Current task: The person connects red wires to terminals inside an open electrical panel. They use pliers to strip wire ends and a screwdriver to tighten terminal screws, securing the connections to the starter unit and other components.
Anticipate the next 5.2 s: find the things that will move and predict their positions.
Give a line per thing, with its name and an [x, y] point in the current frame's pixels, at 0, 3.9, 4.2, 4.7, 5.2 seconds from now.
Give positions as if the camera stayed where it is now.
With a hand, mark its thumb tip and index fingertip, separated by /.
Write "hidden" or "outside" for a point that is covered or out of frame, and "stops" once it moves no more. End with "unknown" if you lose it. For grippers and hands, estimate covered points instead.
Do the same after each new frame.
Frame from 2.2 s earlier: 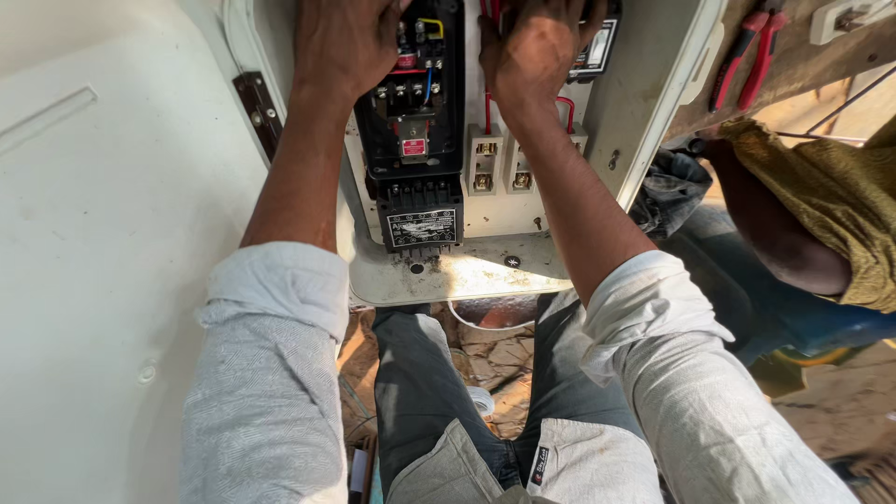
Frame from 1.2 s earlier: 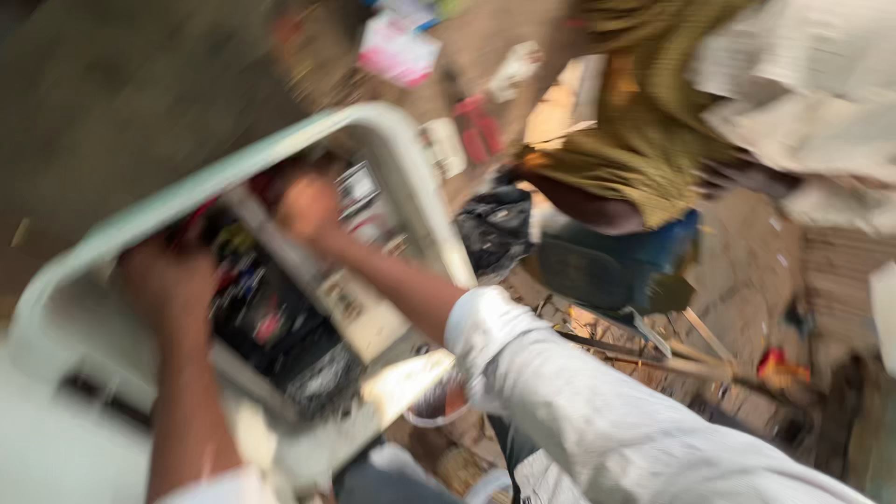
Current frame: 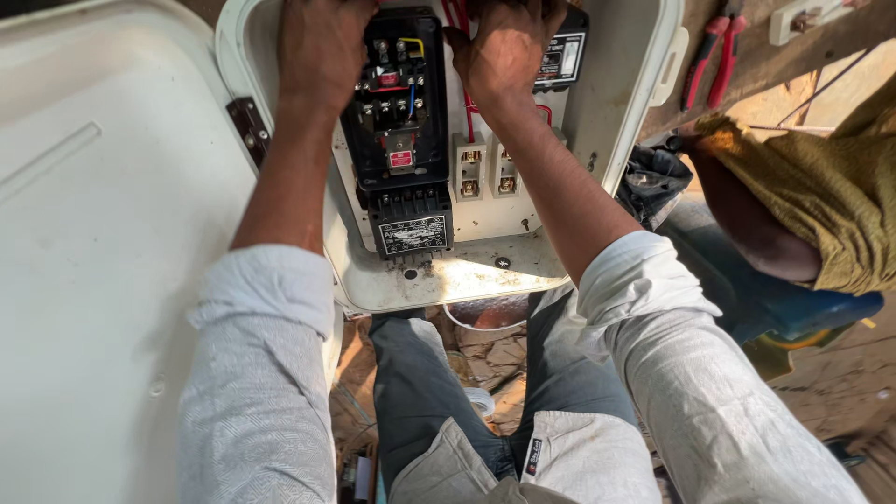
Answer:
bundle of red wires: [455, 14] [470, 80] [465, 98] [476, 88] [481, 92]
left hand: [351, 24]/[367, 9] [484, 115]/[471, 104] [477, 131]/[463, 130] [493, 115]/[474, 117] [488, 115]/[487, 125]

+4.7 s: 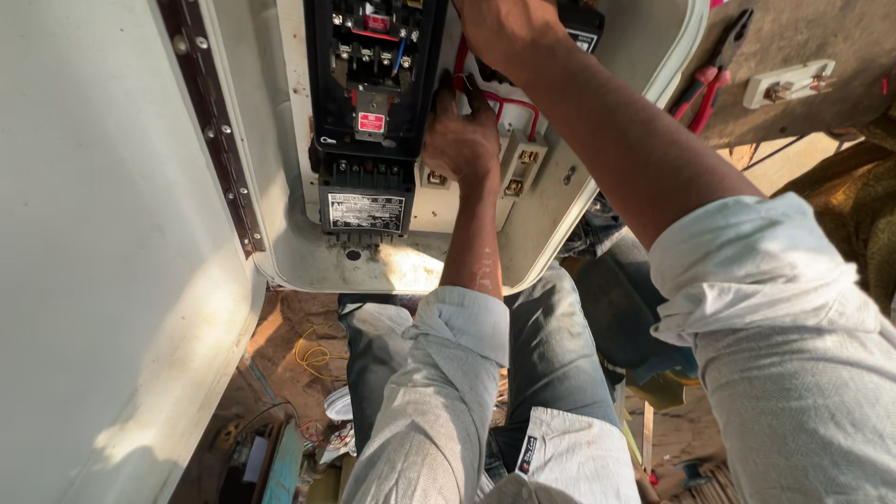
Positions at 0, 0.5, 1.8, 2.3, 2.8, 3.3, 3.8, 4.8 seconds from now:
red-handled pliers: [714, 74] [714, 74] [757, 106] [546, 136] [529, 103] [549, 123] [532, 98] [541, 96]
bundle of red wires: [461, 53] [466, 56] outside outside outside outside [484, 3] [483, 3]
left hand: [473, 87]/[452, 85] [468, 86]/[465, 98] [483, 71]/[475, 67] [472, 91]/[464, 69] [472, 90]/[462, 70] [472, 81]/[464, 69] [468, 90]/[462, 69] [469, 83]/[468, 73]

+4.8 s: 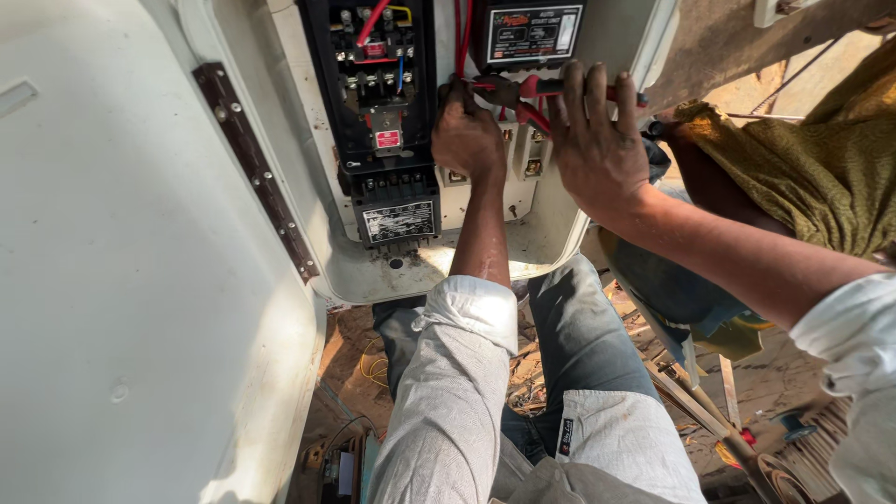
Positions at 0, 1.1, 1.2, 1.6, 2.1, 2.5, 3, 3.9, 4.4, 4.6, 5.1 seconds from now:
red-handled pliers: [532, 95] [533, 105] [531, 98] [517, 97] [521, 95] [527, 94] [531, 106] [525, 94] [519, 97] [524, 101] [557, 202]
left hand: [463, 96]/[460, 87] [466, 96]/[459, 86] [465, 96]/[457, 85] [463, 97]/[455, 84] [465, 97]/[455, 84] [466, 94]/[454, 79] [466, 94]/[456, 86] [467, 94]/[456, 85] [463, 95]/[453, 82] [464, 91]/[453, 80] [479, 93]/[480, 98]
right hand: [560, 131]/[568, 91] [562, 131]/[562, 92] [564, 132]/[565, 94] [554, 129]/[551, 90] [557, 121]/[567, 85] [559, 143]/[551, 147] [565, 133]/[559, 92] [560, 124]/[560, 81] [558, 131]/[576, 112] [546, 142]/[541, 147] [570, 246]/[547, 229]

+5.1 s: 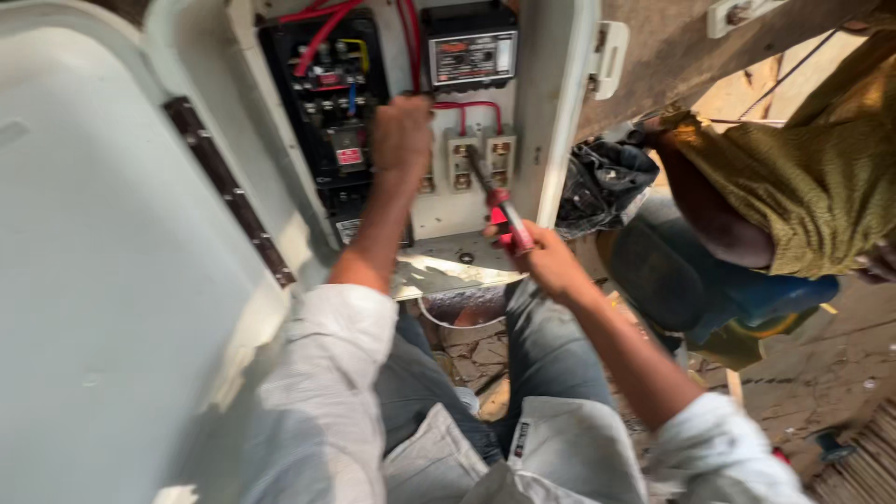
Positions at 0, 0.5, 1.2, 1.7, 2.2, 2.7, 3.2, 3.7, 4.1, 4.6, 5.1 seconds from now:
red-handled pliers: [501, 207] [454, 178] [429, 158] [429, 150] [431, 141] [437, 143] [436, 146] [428, 148] [434, 145] [425, 140] [458, 167]
bundle of red wires: [409, 21] [409, 21] [409, 21] [409, 21] [409, 21] [339, 53] [374, 52] [406, 52] [429, 51] [441, 46] [382, 34]
left hand: [426, 107]/[430, 111] [439, 160]/[430, 165] [439, 169]/[435, 171] [438, 160]/[434, 164] [436, 146]/[432, 154] [397, 85]/[405, 49] unknown
right hand: [515, 249]/[493, 234] [478, 240]/[451, 197] [424, 217]/[433, 193] [419, 202]/[432, 172] [419, 183]/[429, 179] [433, 186]/[426, 168] [421, 192]/[423, 160] [419, 193]/[423, 161] [416, 181]/[420, 161] [408, 175]/[409, 171] [450, 213]/[442, 212]

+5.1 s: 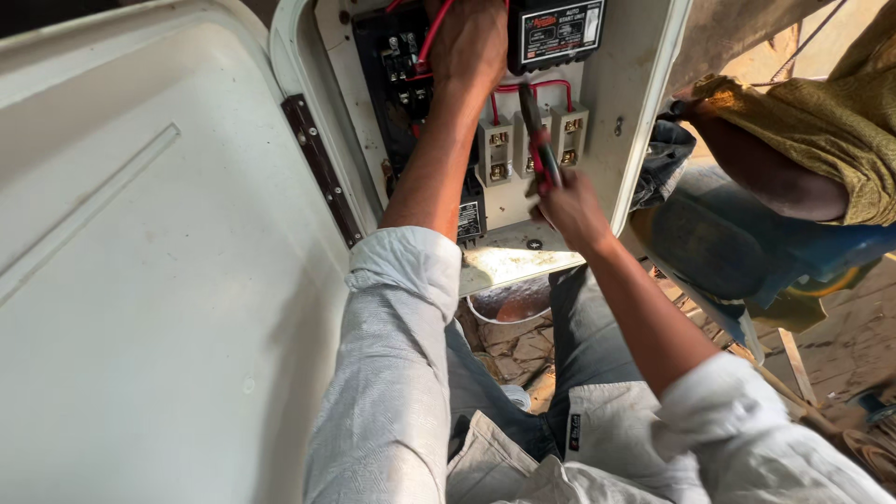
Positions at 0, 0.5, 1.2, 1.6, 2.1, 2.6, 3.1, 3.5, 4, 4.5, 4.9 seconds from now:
red-handled pliers: [540, 143] [748, 103] [729, 5] outside outside stops
bundle of red wires: [445, 11] outside outside outside outside outside outside outside outside outside outside
left hand: [483, 29]/[490, 13] [513, 91]/[507, 87] [512, 70]/[511, 73] [505, 73]/[494, 56] [502, 59]/[487, 48] outside outside outside [430, 29]/outside outside/[345, 6] outside/[353, 2]
right hand: [540, 192]/[532, 191] [727, 155]/[726, 121] [721, 65]/[720, 22] [730, 36]/[740, 6] [488, 3]/outside outside outside outside outside outside outside

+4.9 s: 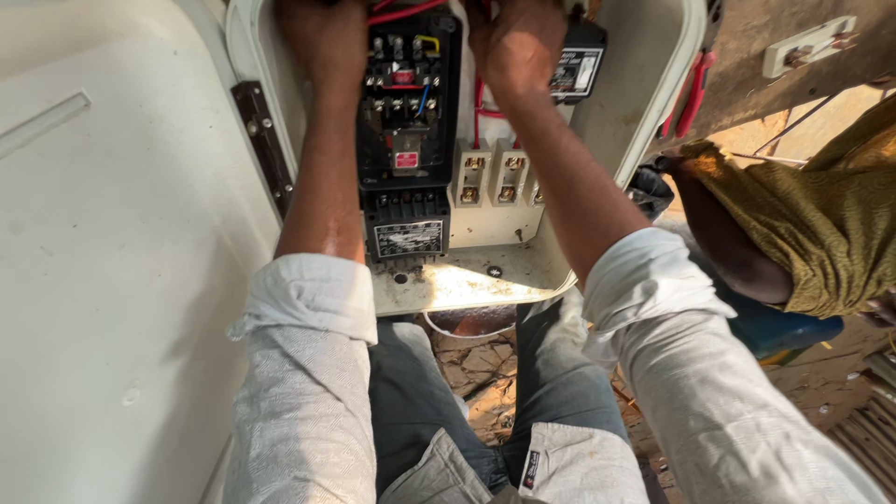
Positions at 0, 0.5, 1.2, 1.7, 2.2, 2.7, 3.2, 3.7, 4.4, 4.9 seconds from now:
bundle of red wires: [434, 6] outside [479, 29] [485, 19] outside outside outside [492, 109] stops
left hand: outside outside [392, 17]/[377, 3] [394, 15]/outside [443, 29]/[422, 25] [412, 16]/outside [389, 4]/outside [397, 221]/[367, 213] [354, 384]/[329, 390] [288, 403]/[277, 400]
right hand: outside/[486, 1] outside [517, 23]/[518, 33] [506, 0]/[509, 3] outside [493, 0]/outside [499, 7]/[510, 7] [599, 160]/[607, 147] [561, 177]/[555, 144] [540, 165]/[534, 143]

